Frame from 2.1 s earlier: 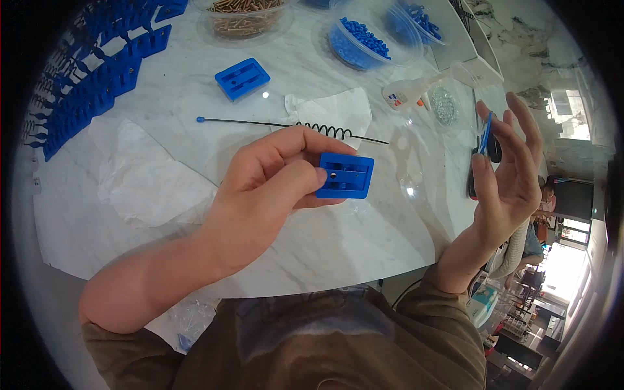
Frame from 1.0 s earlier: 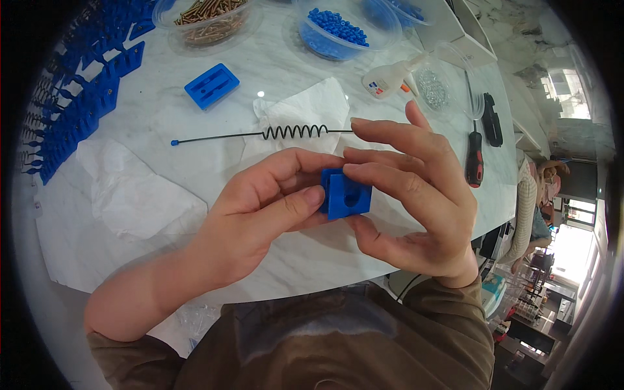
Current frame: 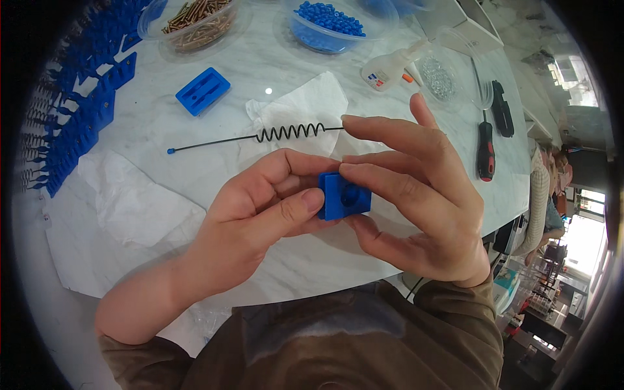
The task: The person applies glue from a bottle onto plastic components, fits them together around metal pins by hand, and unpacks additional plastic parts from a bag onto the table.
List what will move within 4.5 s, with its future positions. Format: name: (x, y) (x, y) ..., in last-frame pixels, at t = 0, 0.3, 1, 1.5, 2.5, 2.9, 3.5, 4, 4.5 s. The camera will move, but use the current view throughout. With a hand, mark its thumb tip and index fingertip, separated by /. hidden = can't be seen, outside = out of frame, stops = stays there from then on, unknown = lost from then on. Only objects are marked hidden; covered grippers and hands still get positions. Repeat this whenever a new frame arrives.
blue plastic base housing: (326, 191) (318, 188) (313, 192) stops
right hand: (373, 214)/(355, 173) (370, 212)/(355, 176) (358, 206)/(351, 175) (358, 196)/(355, 170) (367, 225)/(353, 177) (345, 219)/(345, 171) (354, 213)/(348, 170) (357, 204)/(349, 169) (367, 213)/(353, 181)

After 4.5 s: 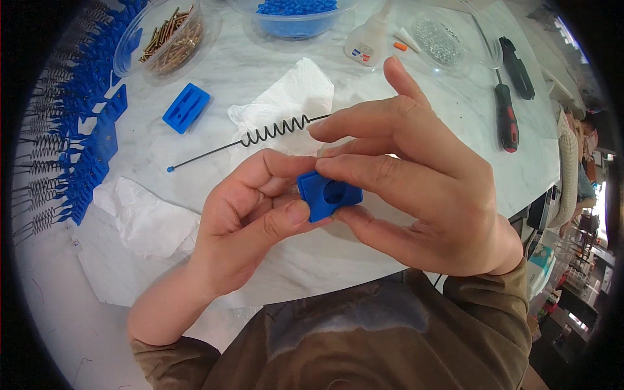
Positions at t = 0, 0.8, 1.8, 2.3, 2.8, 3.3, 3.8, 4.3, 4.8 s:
blue plastic base housing: (305, 189) (313, 188) (257, 148) (248, 142) (308, 182) (306, 182) (273, 158) (278, 167) (280, 173)
blue cover plate with round hole: (331, 195) (324, 190) (259, 152) (250, 146) (310, 194) (308, 196) (277, 167) (280, 170) (281, 176)
left hand: (300, 204)/(316, 162) (293, 203)/(309, 160) (249, 174)/(250, 128) (232, 161)/(231, 119) (291, 209)/(297, 173) (297, 205)/(300, 166) (254, 173)/(260, 139) (259, 181)/(263, 144) (274, 196)/(264, 153)
right hand: (368, 206)/(339, 175) (352, 206)/(323, 169) (521, 112)/(452, 75) (508, 88)/(461, 51) (340, 197)/(340, 162) (338, 189)/(340, 174) (308, 160)/(304, 134) (315, 201)/(289, 121) (334, 183)/(296, 129)

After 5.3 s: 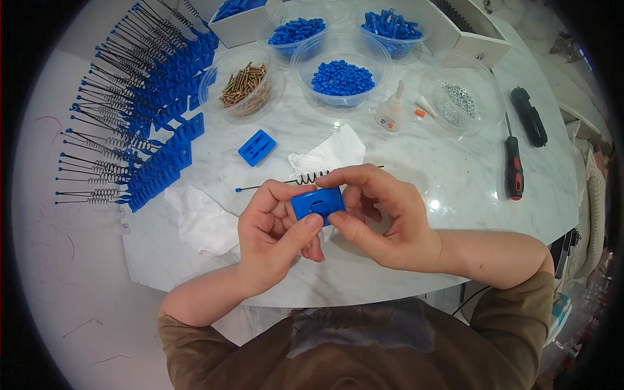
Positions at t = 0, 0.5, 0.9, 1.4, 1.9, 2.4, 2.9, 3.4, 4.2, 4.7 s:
blue plastic base housing: (318, 204) (316, 209) (269, 154) (304, 180) (280, 162) (282, 167) (306, 175) (333, 217) (344, 215) (336, 238)
blue cover plate with round hole: (318, 207) (317, 213) (269, 156) (304, 182) (280, 163) (282, 168) (308, 176) (335, 223) (347, 225) hidden
black coiled antenna wire with blue tip: (308, 178) (308, 178) (308, 178) (362, 210) (381, 218) (355, 209) stops
white tissue: (330, 159) (330, 159) (327, 180) (367, 212) (391, 197) (370, 194) (342, 251) stops
left hand: (312, 216)/(310, 190) (308, 226)/(301, 193) (260, 169)/(250, 144) (301, 195)/(292, 163) (270, 172)/(271, 146) (269, 173)/(272, 151) (296, 192)/(291, 156) (325, 234)/(317, 197) (338, 233)/(317, 227) (342, 252)/(319, 245)
right hand: (341, 221)/(327, 183) (340, 229)/(327, 191) (320, 281)/(301, 241) (348, 316)/(341, 263) (375, 268)/(364, 258) (358, 259)/(340, 249) (359, 206)/(348, 175) (355, 228)/(353, 202) (363, 220)/(362, 211) (354, 238)/(342, 231)

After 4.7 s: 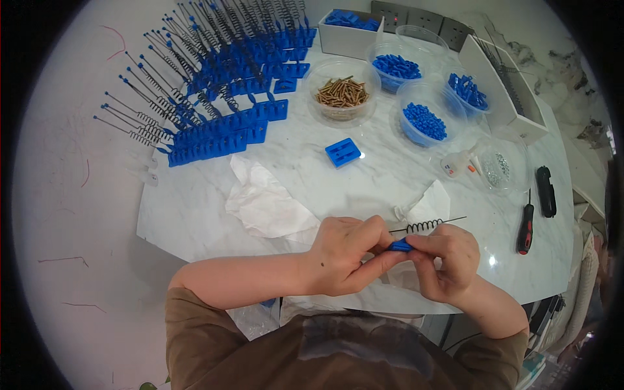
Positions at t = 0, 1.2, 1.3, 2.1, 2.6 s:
blue plastic base housing: (400, 245) (396, 207) (390, 200) (407, 298) (401, 285)
black coiled antenna wire with blue tip: (415, 227) (415, 227) (415, 227) (412, 197) (436, 195)
left hand: (399, 258)/(383, 248) (384, 213)/(374, 207) (378, 208)/(369, 201) (388, 299)/(399, 283) (387, 294)/(388, 276)
right hand: (410, 249)/(413, 238) (412, 231)/(420, 194) (415, 229)/(422, 197) (423, 210)/(426, 206) (415, 220)/(420, 212)

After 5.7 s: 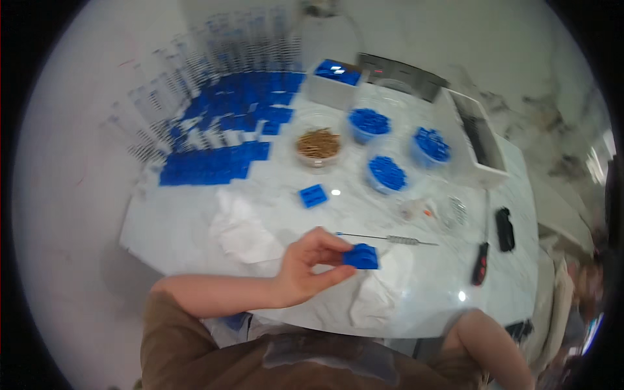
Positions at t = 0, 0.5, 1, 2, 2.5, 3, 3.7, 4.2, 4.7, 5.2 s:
blue plastic base housing: (361, 256) (374, 251) (364, 248) (353, 228) (360, 251) (367, 257) (364, 264) (360, 265) (355, 262) (359, 258)
small blue pivot connector: hidden hidden hidden hidden (383, 243) (402, 247) (377, 256) (367, 262) (366, 260) (364, 258)
left hand: (349, 269)/(345, 246) (366, 270)/(365, 249) (356, 264)/(364, 244) (356, 248)/(356, 216) (359, 266)/(371, 238) (363, 275)/(375, 243) (363, 276)/(371, 251) (357, 278)/(369, 255) (357, 277)/(369, 252) (363, 270)/(368, 246)

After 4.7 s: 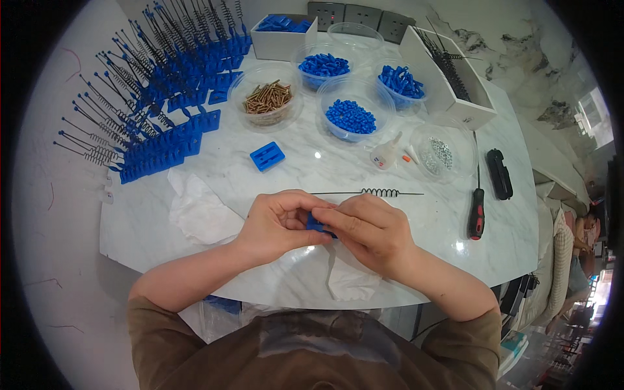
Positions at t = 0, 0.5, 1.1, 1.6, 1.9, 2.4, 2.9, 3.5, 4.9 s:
blue plastic base housing: (318, 224) (320, 219) (333, 254) (324, 193) (313, 192) (313, 207) (318, 217) (321, 221) (317, 212)
small blue pivot connector: (327, 220) (325, 218) (350, 257) (322, 174) (304, 174) (295, 186) (297, 204) (301, 211) (300, 214)
brass pin: hidden hidden hidden hidden hidden (359, 215) (331, 222) hidden hidden
left hand: (324, 242)/(332, 210) (327, 233)/(327, 203) (339, 271)/(347, 248) (320, 205)/(336, 173) (305, 194)/(324, 170) (292, 200)/(306, 192) (301, 217)/(308, 203) (308, 224)/(312, 210) (310, 225)/(307, 207)
right hand: (340, 231)/(325, 212) (356, 192)/(341, 159) (286, 89)/(281, 88) (280, 83)/(278, 77) (322, 141)/(310, 123) (371, 221)/(371, 205) (346, 235)/(354, 219) (342, 235)/(346, 225) (340, 230)/(345, 221)

